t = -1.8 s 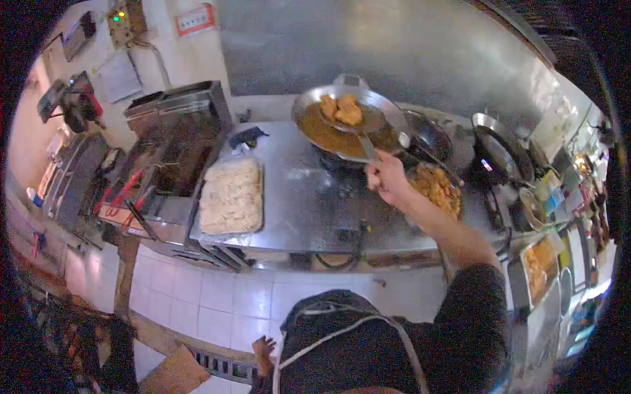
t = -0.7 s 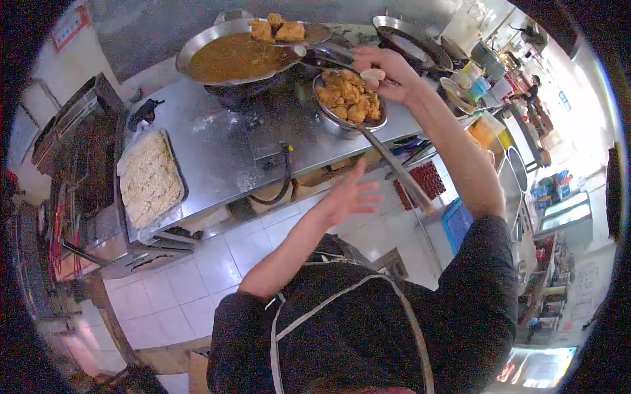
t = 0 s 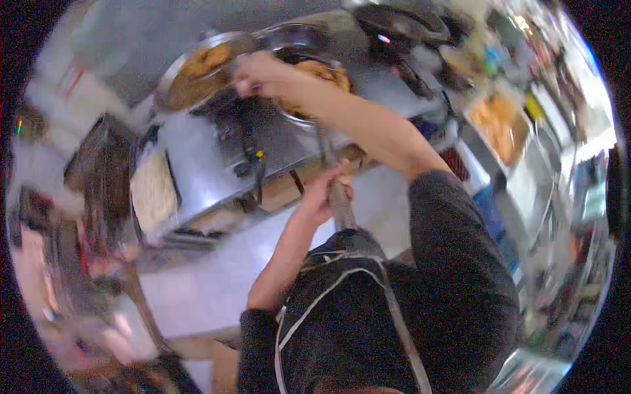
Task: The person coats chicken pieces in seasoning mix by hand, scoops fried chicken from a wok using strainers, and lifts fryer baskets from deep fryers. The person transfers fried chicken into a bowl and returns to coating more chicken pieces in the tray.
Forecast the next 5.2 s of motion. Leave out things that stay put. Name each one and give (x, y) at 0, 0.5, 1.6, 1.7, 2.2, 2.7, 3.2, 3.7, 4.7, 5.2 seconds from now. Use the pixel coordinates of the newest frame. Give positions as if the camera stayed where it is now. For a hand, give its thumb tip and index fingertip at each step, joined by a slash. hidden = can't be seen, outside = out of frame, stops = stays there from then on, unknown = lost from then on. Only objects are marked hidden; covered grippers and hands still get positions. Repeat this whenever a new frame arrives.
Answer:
round mesh skimmer: (217, 57) (217, 57) (291, 74) (299, 67) (161, 56) (62, 184) (53, 208) (47, 221) (46, 231) (51, 237)
red-handled fryer basket: hidden hidden hidden hidden hidden (72, 266) (82, 227) (79, 223) (77, 211) (84, 205)
scoop of fried chicken pieces: (206, 61) (194, 65) (313, 60) (316, 55) (199, 19) (89, 122) (77, 163) (68, 180) (69, 190) (77, 206)
left hand: (338, 165)/(347, 165) (275, 203)/(297, 206) (292, 179)/(306, 176) (267, 208)/(270, 202) (186, 329)/(186, 326) (91, 303)/(92, 299) (87, 258)/(87, 260) (77, 249)/(78, 252) (63, 250)/(64, 252) (69, 264)/(71, 263)
right hand: (234, 75)/(239, 76) (229, 73)/(230, 75) (386, 99)/(377, 86) (402, 91)/(387, 82) (226, 39)/(216, 37) (71, 184)/(73, 177) (57, 214)/(60, 206) (50, 245)/(50, 235) stops

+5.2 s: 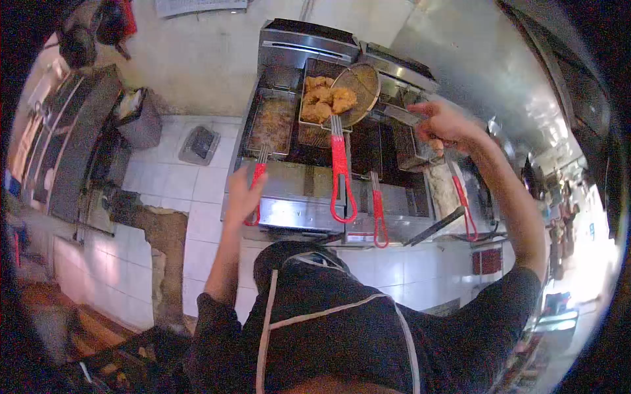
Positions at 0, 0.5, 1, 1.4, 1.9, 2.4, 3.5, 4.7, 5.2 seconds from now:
round mesh skimmer: (355, 94) (389, 76) (408, 72) (424, 77) (452, 94) (537, 169) (536, 166) (533, 174) (531, 171)
red-handled fryer basket: (271, 125) (274, 121) (266, 105) (277, 86) (271, 96) (269, 90) stops
left hand: (265, 175)/(258, 175) (265, 164)/(266, 167) (253, 163)/(252, 162) (265, 122)/(269, 121) (268, 147)/(277, 148) (431, 290)/(430, 288) (486, 244)/(483, 248) (462, 257)/(450, 259) (448, 265)/(433, 269)
right hand: (427, 136)/(412, 112) (447, 131)/(440, 111) (462, 150)/(458, 134) (467, 156)/(461, 143) (482, 155)/(475, 147) (529, 201)/(527, 204) (546, 191)/(543, 184) (526, 194)/(526, 195) (523, 193)/(523, 191)

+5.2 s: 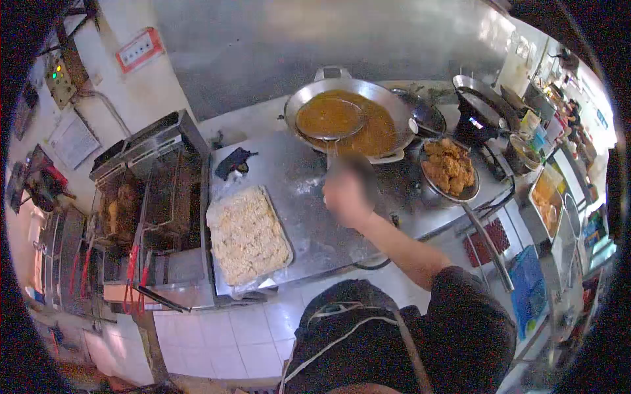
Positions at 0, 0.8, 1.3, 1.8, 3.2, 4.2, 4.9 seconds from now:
round mesh skimmer: (330, 118) (297, 139) (323, 127) (330, 119) hidden hidden hidden
left hand: (262, 331)/(260, 333) (298, 357)/(299, 353) (288, 357)/(290, 355) (266, 340)/(268, 340) (306, 336)/(309, 338) (392, 250)/(397, 257) (387, 236)/(388, 240)
right hand: (333, 179)/(334, 175) (318, 178)/(319, 176) (322, 177)/(326, 175) (321, 183)/(326, 167) (454, 118)/(448, 119) (445, 334)/(442, 336) (452, 369)/(449, 368)

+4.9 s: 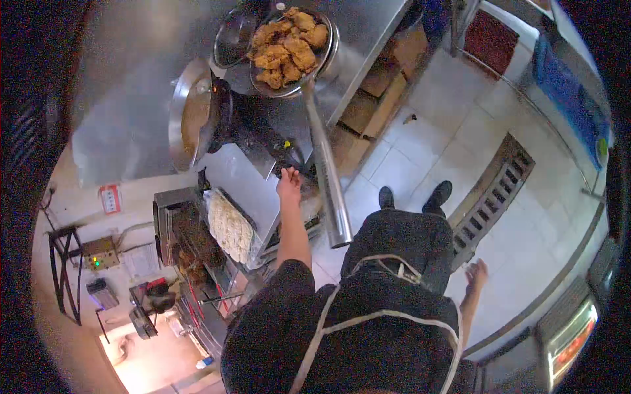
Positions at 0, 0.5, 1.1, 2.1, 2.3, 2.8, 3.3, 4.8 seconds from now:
left hand: (282, 170)/(289, 170) (282, 169)/(287, 170) (283, 172)/(287, 171) (284, 165)/(288, 167) (323, 159)/(327, 160) (415, 133)/(417, 133) unknown
right hand: (480, 262)/(479, 259) (501, 248)/(500, 249) (546, 141)/(546, 143) (514, 107)/(512, 107) (521, 108)/(522, 109) (550, 137)/(550, 141) unknown

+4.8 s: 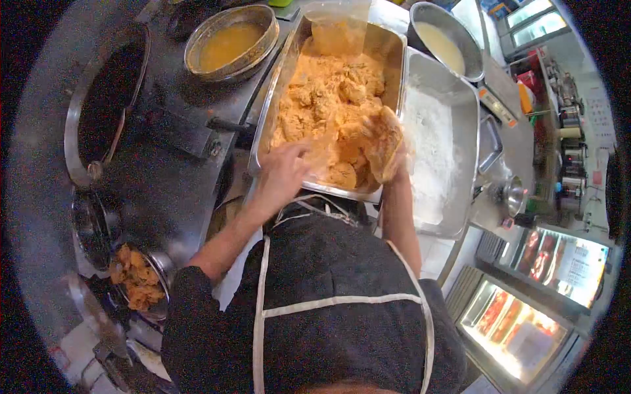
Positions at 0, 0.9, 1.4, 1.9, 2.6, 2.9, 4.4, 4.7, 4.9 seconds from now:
left hand: (309, 164)/(308, 153) (338, 160)/(339, 152) (333, 151)/(333, 146) (302, 176)/(298, 178) (343, 137)/(359, 132) (313, 134)/(320, 131) (304, 90)/(299, 90) (282, 271)/(274, 265) (274, 344)/(273, 342)
right hand: (395, 119)/(381, 109) (354, 155)/(360, 142) (339, 155)/(348, 139) (367, 172)/(378, 154) (322, 168)/(324, 143) (303, 159)/(300, 132) (373, 190)/(363, 168) (344, 212)/(336, 203) (268, 354)/(259, 352)

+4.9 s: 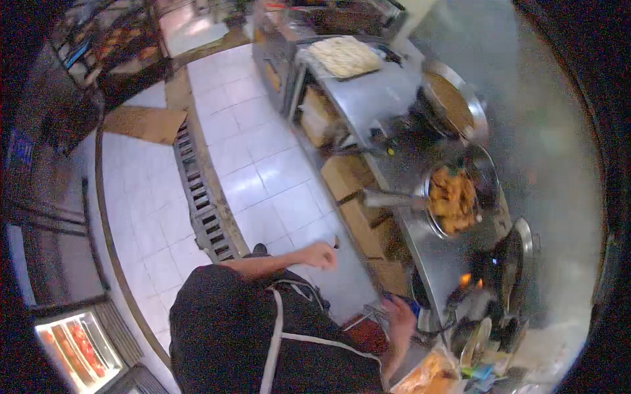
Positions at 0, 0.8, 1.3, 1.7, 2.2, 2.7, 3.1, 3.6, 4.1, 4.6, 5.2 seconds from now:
left hand: (332, 266)/(333, 265) (156, 151)/(159, 154) (162, 98)/(162, 100) outside outside outside outside outside outside outside outside
right hand: (391, 309)/(395, 299) (245, 51)/(247, 51) outside outside outside outside outside outside outside outside outside

